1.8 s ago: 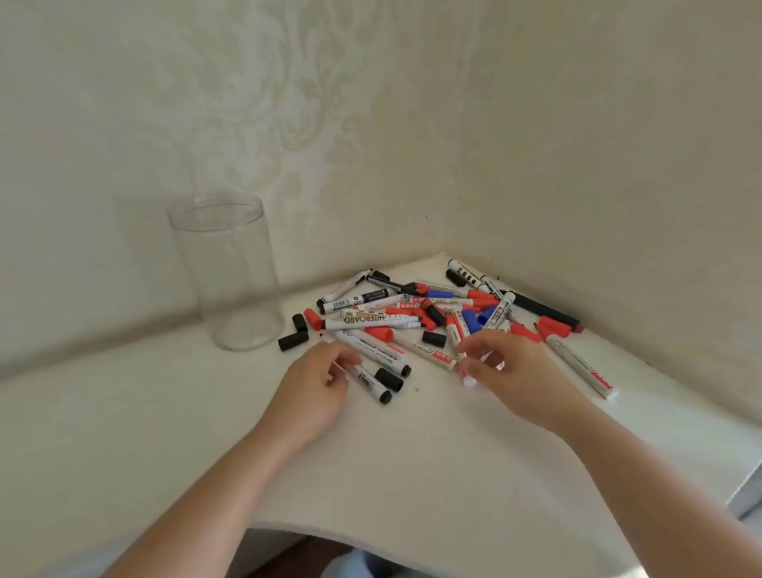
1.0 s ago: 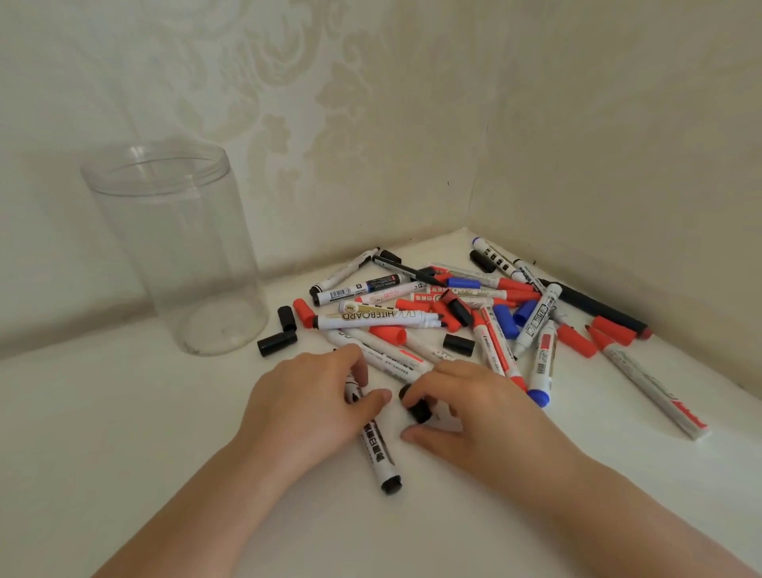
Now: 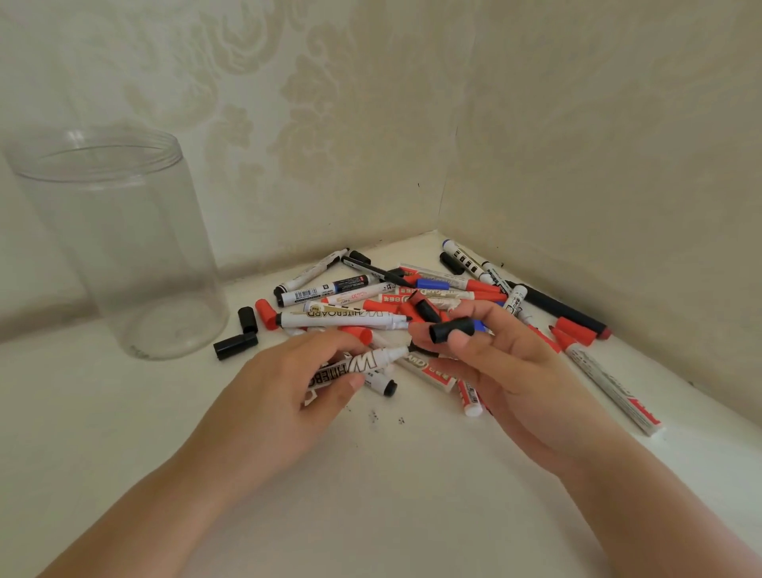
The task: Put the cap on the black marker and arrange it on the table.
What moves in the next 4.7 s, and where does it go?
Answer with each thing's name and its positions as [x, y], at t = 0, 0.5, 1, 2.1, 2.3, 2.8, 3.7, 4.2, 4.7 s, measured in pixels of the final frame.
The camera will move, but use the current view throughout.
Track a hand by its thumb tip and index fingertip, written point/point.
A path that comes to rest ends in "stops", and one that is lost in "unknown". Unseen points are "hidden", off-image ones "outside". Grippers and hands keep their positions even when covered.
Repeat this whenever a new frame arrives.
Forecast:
black whiteboard marker: [352, 367] [351, 384] [357, 389] [307, 418] stops
black marker cap: [451, 330] [420, 366] [418, 380] [262, 351] stops
black whiteboard marker: [370, 378] [370, 378] [370, 378] [348, 379] [351, 387] [395, 338] [386, 360] [387, 362] [405, 352]
black marker cap: [235, 346] [235, 346] [235, 346] [246, 330] [255, 327] [281, 321] [287, 315] [287, 334] [303, 335]
left hand: [369, 379]/[380, 347] [378, 392]/[390, 364] [379, 397]/[388, 383] [238, 332]/[248, 309] [212, 340]/[238, 305] [298, 321]/[293, 290] [282, 304]/[291, 285] [294, 337]/[319, 293] [310, 346]/[321, 317]
right hand: [445, 341]/[438, 319] [411, 378]/[408, 359] [404, 378]/[386, 379] [396, 417]/[380, 389] [380, 429]/[374, 390] [423, 364]/[419, 357] [407, 380]/[409, 372] [410, 378]/[410, 368] [435, 369]/[420, 352]

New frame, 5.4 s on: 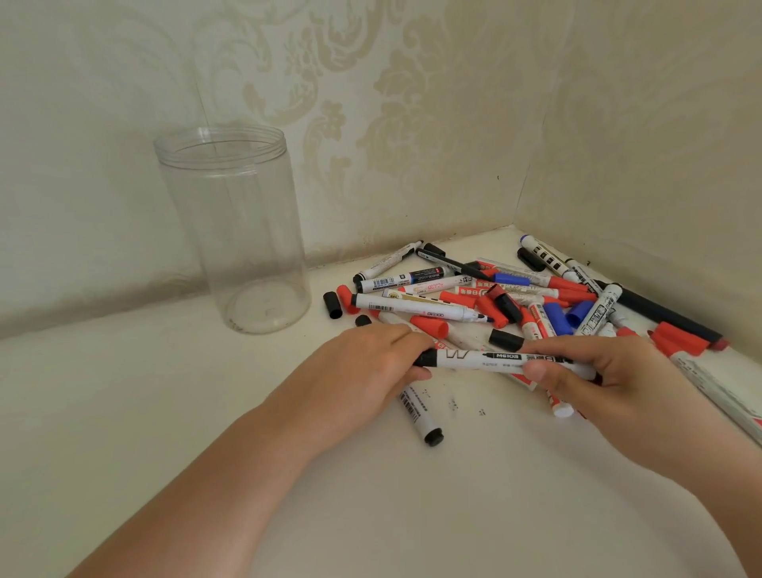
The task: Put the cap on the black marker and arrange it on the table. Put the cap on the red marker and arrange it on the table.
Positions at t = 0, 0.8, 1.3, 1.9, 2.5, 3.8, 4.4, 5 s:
black whiteboard marker: [506, 362] [432, 400] [418, 391] stops
black marker cap: [423, 358] [366, 333] stops
black whiteboard marker: [420, 307] [420, 307] [420, 307] [405, 305] [549, 289] [538, 339] [503, 330] [408, 399]
black marker cap: [333, 305] [336, 316] [338, 323] [357, 310] [407, 324] [435, 348] [409, 326] hidden
left hand: [432, 367]/[427, 353] [319, 320]/[350, 284] [329, 315]/[343, 295] [363, 312]/[367, 293] [416, 333]/[425, 318] [462, 351]/[456, 336] [370, 311]/[382, 289] [404, 322]/[401, 297]
right hand: [521, 357]/[516, 355] [445, 387]/[432, 377] [452, 357]/[441, 345] [436, 301]/[417, 296] [487, 321]/[495, 305] [514, 337]/[476, 342] [532, 324]/[510, 327] [420, 430]/[388, 399]

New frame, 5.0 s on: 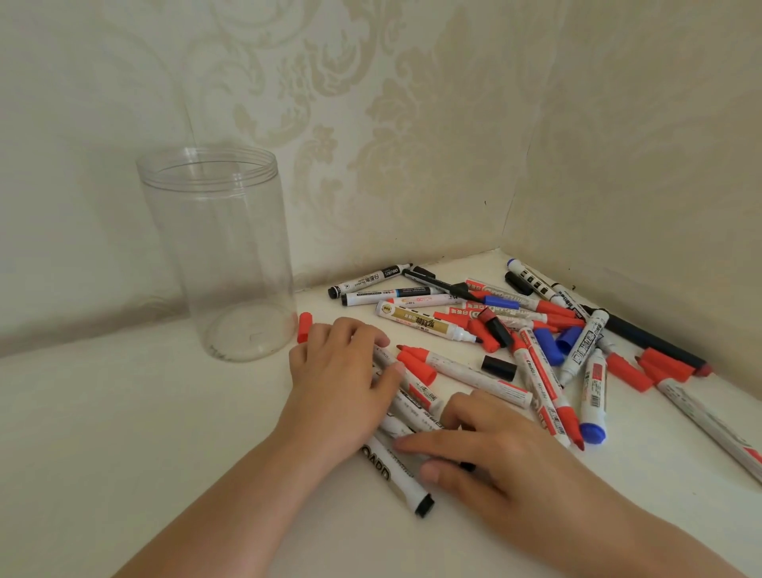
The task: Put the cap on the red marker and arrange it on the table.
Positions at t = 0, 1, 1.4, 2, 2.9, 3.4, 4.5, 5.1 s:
black whiteboard marker: [402, 434] [424, 468] stops
red and white marker: [470, 377] [514, 353] [521, 356] [517, 369] [523, 377] [518, 373] hidden [512, 406]
red marker cap: [417, 367] [432, 364] [424, 337] [441, 355] [453, 365] [444, 346] hidden [451, 350]
red and white marker: [408, 383] [408, 383] [408, 383] [408, 383] [408, 383] [408, 383] [376, 346] [506, 343]
red marker cap: [305, 327] [305, 327] [305, 327] [305, 327] [305, 327] [305, 327] hidden [396, 323]
left hand: [396, 349]/[392, 323] [437, 359]/[440, 340] [431, 346]/[434, 328] [450, 368]/[462, 348] [466, 356]/[458, 376] [439, 331]/[448, 322] [332, 324]/[353, 291] [402, 332]/[412, 311]
right hand: [416, 469]/[381, 434] [532, 356]/[516, 336] [537, 359]/[528, 349] [520, 371]/[510, 360] [515, 376]/[490, 359] [509, 372]/[497, 349] [378, 355]/[384, 340] [528, 360]/[503, 335]

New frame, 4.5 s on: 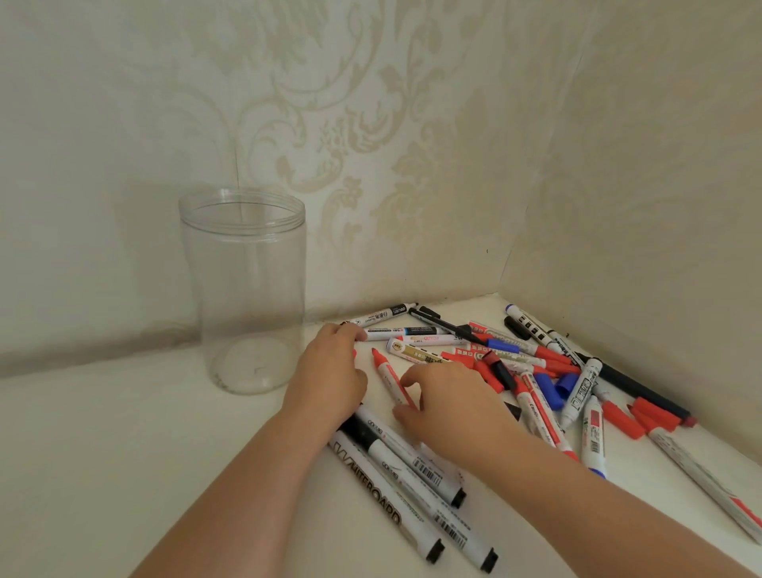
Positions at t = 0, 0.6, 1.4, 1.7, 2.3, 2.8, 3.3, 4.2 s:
red and white marker: hidden [524, 448] [524, 448] [524, 448] [524, 448] [524, 448] [456, 447] [446, 430]
red marker cap: hidden [458, 390] [458, 390] [458, 390] [458, 390] [458, 390] [351, 392] [371, 383]
red and white marker: [394, 384] [518, 388] [554, 422] [558, 425] [543, 441] [476, 436] [457, 455] [449, 435]
red marker cap: hidden [415, 363] [461, 392] [474, 398] [477, 411] [410, 395] [390, 393] [353, 388]
left hand: [346, 358]/[367, 328] [416, 371]/[426, 352] [461, 397]/[468, 376] [486, 402]/[484, 387] [485, 419]/[479, 402] [386, 385]/[424, 378] [458, 400]/[476, 396] [512, 396]/[527, 379]
right hand: [392, 392]/[396, 377] [534, 404]/[510, 379] [550, 428]/[542, 419] [544, 425]/[541, 417] [536, 430]/[522, 425] [499, 460]/[479, 427] [501, 438]/[484, 429] [570, 397]/[555, 394]

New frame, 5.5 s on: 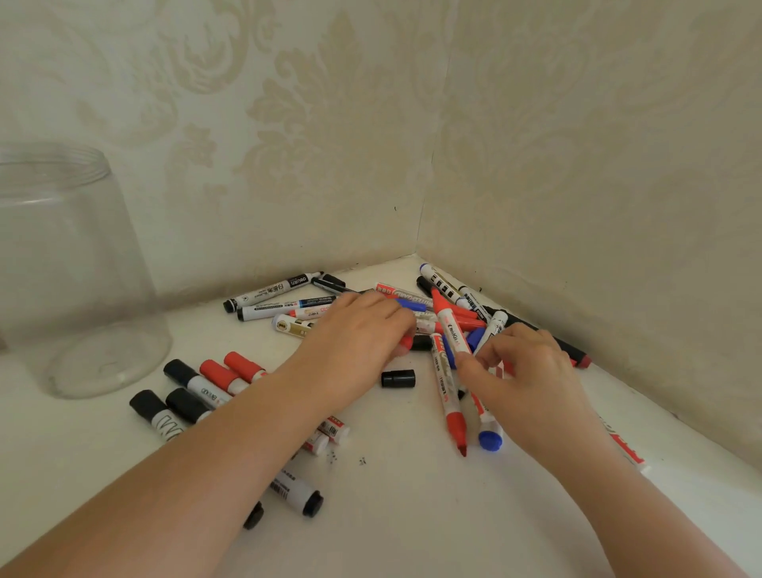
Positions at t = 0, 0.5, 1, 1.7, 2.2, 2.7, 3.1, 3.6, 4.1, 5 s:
red and white marker: [454, 336] [418, 360] [419, 357] [403, 383] [346, 390] [312, 385] [325, 392] stops
red marker cap: [405, 341] [313, 322] [314, 331] [350, 380] [299, 376] [194, 367] hidden hidden hidden [245, 351]
red and white marker: [448, 391] [448, 391] [448, 391] [448, 391] [448, 391] [448, 391] [427, 391] [491, 321] [508, 315] [443, 332]
red marker cap: [352, 329] [352, 329] [352, 329] [352, 329] [352, 329] [352, 329] [352, 329] [354, 330] [353, 333] [375, 351]
left hand: [411, 339]/[412, 330] [303, 323]/[319, 304] [307, 330]/[322, 312] [372, 381]/[368, 378] [307, 344]/[331, 332] [302, 343]/[324, 343] [331, 358]/[340, 372] [339, 311]/[360, 305] [348, 328]/[364, 321] [384, 362]/[391, 347]
right hand: [455, 355]/[468, 378] [433, 368]/[438, 367] [437, 368]/[441, 359] [421, 381]/[406, 376] [393, 414]/[359, 380] [473, 327]/[443, 328] [407, 370]/[463, 390] [469, 313]/[459, 337] [479, 319]/[471, 335] [436, 327]/[407, 341]

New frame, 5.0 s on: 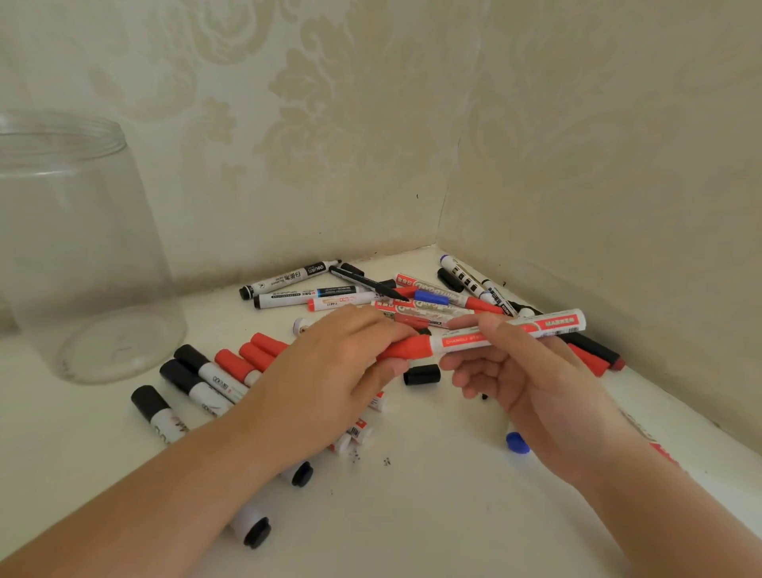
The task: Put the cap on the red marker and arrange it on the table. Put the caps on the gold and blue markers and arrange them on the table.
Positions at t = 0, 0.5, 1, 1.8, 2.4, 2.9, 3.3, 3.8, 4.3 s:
red and white marker: [502, 333] [488, 347] [373, 351] [383, 385] stops
red marker cap: [405, 348] [399, 369] [311, 335] [284, 335] [262, 335] stops
gold-labelled white marker: [310, 325] [310, 325] [310, 325] [374, 345] [393, 325] [394, 324] [391, 332] [396, 331] [400, 341]
glossy black marker cap: [421, 374] [421, 374] [421, 374] [423, 374] [475, 329] [468, 326] [469, 333] [483, 332] [476, 349]
left hand: [413, 359]/[418, 343] [409, 380]/[404, 381] [316, 335]/[329, 322] [371, 329]/[383, 314] [390, 334]/[402, 308] [395, 335]/[405, 308] [390, 339]/[406, 310] [390, 338]/[405, 309] [394, 348]/[415, 315]
right hand: [472, 324]/[438, 338] [467, 343]/[425, 353] [420, 375]/[401, 358] [437, 379]/[421, 362] [461, 339]/[457, 312] [457, 341]/[468, 317] [455, 344]/[453, 310] [470, 335]/[456, 328] [443, 359]/[435, 329]

